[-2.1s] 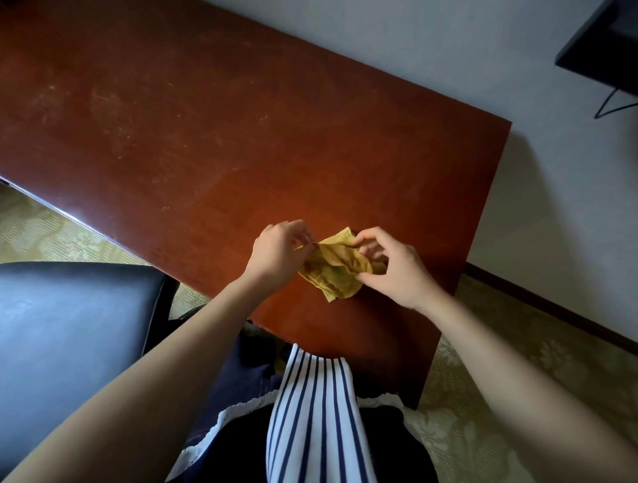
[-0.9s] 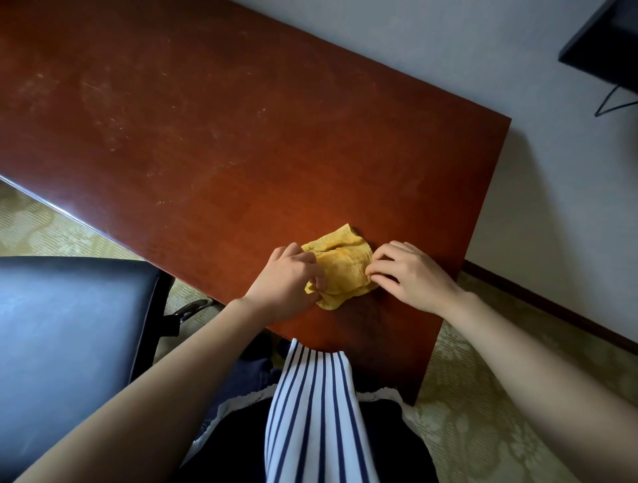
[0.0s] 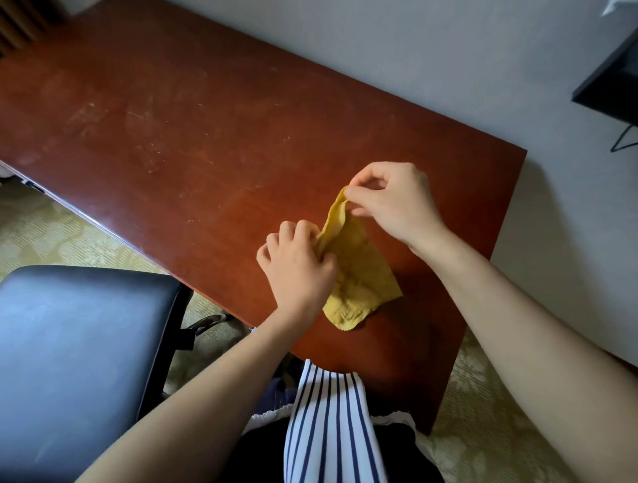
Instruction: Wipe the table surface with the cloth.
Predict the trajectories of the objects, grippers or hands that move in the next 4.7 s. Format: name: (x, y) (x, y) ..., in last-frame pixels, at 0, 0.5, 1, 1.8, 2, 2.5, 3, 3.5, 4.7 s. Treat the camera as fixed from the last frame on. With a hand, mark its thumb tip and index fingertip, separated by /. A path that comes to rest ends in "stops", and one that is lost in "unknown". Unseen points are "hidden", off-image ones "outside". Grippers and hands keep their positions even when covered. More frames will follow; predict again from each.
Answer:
yellow cloth: (355, 267) (337, 163) (344, 225) (354, 154) (377, 127) (326, 174) (405, 190) (425, 140) (370, 95)
left hand: (322, 250)/(315, 238) (326, 194)/(332, 191) (319, 197)/(318, 195) (290, 184)/(293, 179) (287, 170)/(291, 165) (296, 145)/(296, 138) (339, 169)/(333, 148) (344, 157)/(342, 137) (355, 140)/(347, 117)
right hand: (345, 186)/(344, 190) (408, 165)/(411, 167) (383, 194)/(380, 189) (347, 169)/(347, 159) (367, 137)/(373, 128) (317, 192)/(319, 181) (416, 212)/(405, 193) (406, 153)/(412, 147) (362, 109)/(363, 98)

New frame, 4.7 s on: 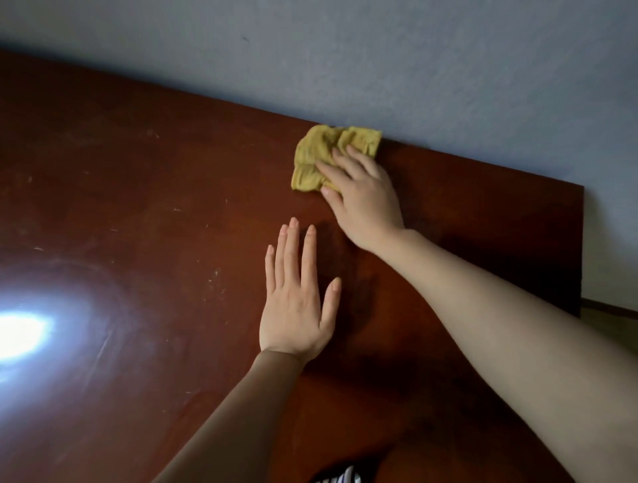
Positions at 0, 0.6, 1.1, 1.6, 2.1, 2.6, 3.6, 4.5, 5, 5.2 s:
yellow cloth: (331, 155) (461, 221) (406, 151) (277, 151) (529, 234) (499, 288) (429, 261) (288, 134) (225, 268) (235, 329)
left hand: (334, 271)/(307, 224) (337, 275)/(308, 228) (342, 275)/(312, 228) (337, 271)/(308, 226) (337, 272)/(308, 228) (337, 273)/(311, 230) (347, 284)/(315, 226) (175, 305)/(197, 292) (156, 329)/(179, 312) (176, 344)/(194, 322)
right hand: (324, 184)/(319, 157) (459, 255)/(454, 224) (386, 172)/(390, 150) (284, 175)/(269, 154) (511, 263)/(521, 237) (495, 317)/(492, 285) (418, 295)/(414, 263) (289, 156)/(280, 134) (237, 305)/(214, 280) (249, 364)/(223, 347)

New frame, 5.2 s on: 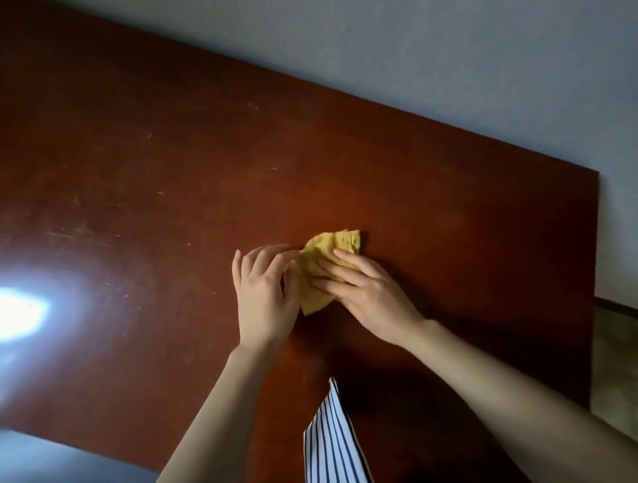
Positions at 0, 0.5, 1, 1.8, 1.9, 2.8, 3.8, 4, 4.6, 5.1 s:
yellow cloth: (326, 266) (444, 194) (455, 142) (362, 339) (363, 337) (329, 144) (367, 400) (418, 386) (425, 364) (392, 482)
left hand: (288, 270)/(298, 256) (354, 253)/(340, 222) (358, 250)/(342, 222) (314, 337)/(288, 280) (305, 343)/(274, 282) (288, 324)/(231, 263) (338, 430)/(280, 367) (356, 427)/(305, 359) (323, 463)/(302, 377) outside/(304, 386)
right hand: (336, 295)/(317, 279) (457, 219)/(440, 195) (445, 162)/(442, 138) (364, 376)/(351, 351) (378, 373)/(357, 348) (320, 165)/(316, 143) (385, 433)/(364, 418) (444, 416)/(421, 402) (413, 390)/(411, 364) outside

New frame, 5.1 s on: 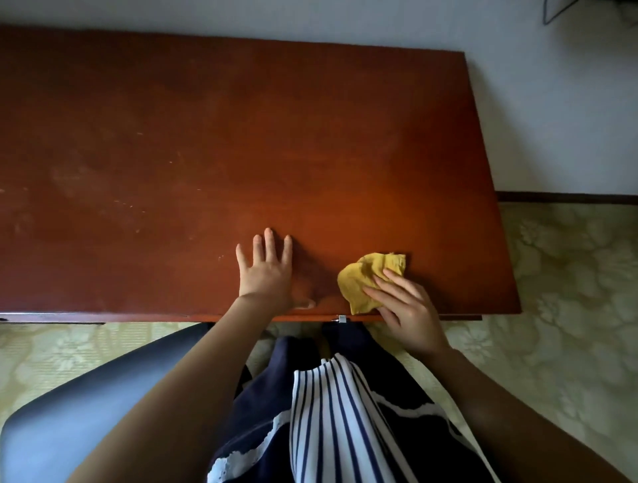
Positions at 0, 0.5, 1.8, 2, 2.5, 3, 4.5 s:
yellow cloth: (368, 279) (456, 223) (236, 277) (197, 286) (133, 302) (246, 231) (260, 206)
left hand: (311, 297)/(285, 230) (319, 293)/(284, 230) (188, 320)/(125, 299) (162, 329)/(119, 300) (130, 333)/(80, 318) (198, 302)/(114, 291) (205, 315)/(123, 287)
right hand: (381, 306)/(367, 288) (460, 247)/(453, 229) (248, 303)/(227, 286) (215, 302)/(190, 295) (157, 314)/(129, 321) (273, 243)/(245, 239) (287, 216)/(259, 212)

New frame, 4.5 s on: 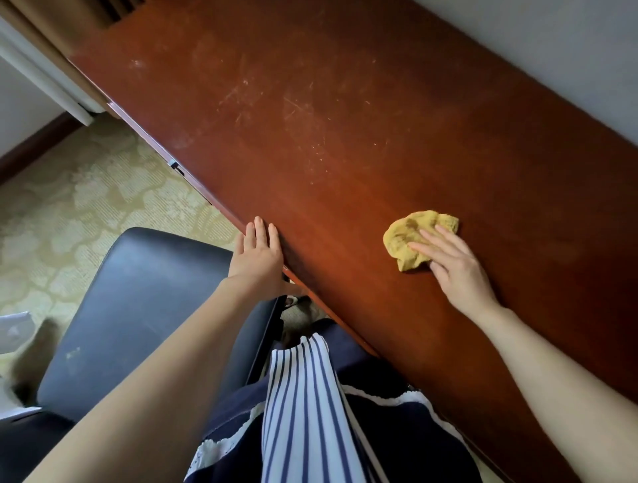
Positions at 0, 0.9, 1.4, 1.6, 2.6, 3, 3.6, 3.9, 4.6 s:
yellow cloth: (417, 237) (294, 213) (359, 317) (402, 337) (372, 158) (344, 232) (465, 223) (491, 164) (415, 118)
left hand: (308, 291)/(270, 220) (267, 269)/(245, 225) (331, 278)/(321, 231) (347, 283)/(343, 233) (311, 251)/(303, 208) (322, 210)/(309, 189) (390, 181)/(384, 153) (390, 155)/(379, 131) (395, 153)/(379, 126)
right hand: (433, 264)/(412, 242) (292, 236)/(275, 218) (369, 349)/(350, 329) (414, 370)/(397, 345) (366, 171)/(360, 153) (348, 255)/(331, 243) (473, 249)/(461, 226) (491, 188)/(485, 166) (413, 141)/(405, 123)

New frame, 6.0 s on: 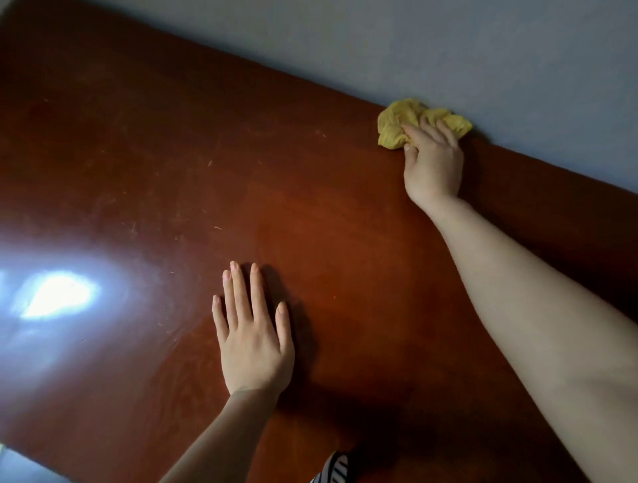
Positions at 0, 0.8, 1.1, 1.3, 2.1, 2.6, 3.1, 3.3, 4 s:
yellow cloth: (418, 124) (337, 286) (393, 209) (394, 146) (237, 179) (385, 258) (483, 161) (427, 131) (359, 280)
left hand: (277, 301)/(251, 265) (274, 298)/(243, 263) stops
right hand: (411, 143)/(407, 120) (375, 301)/(337, 296) (420, 232)/(389, 215) (410, 168)/(390, 148) (252, 197)/(226, 185) (395, 290)/(378, 264) (479, 179)/(475, 155) (425, 149)/(417, 127) (367, 311)/(349, 287)

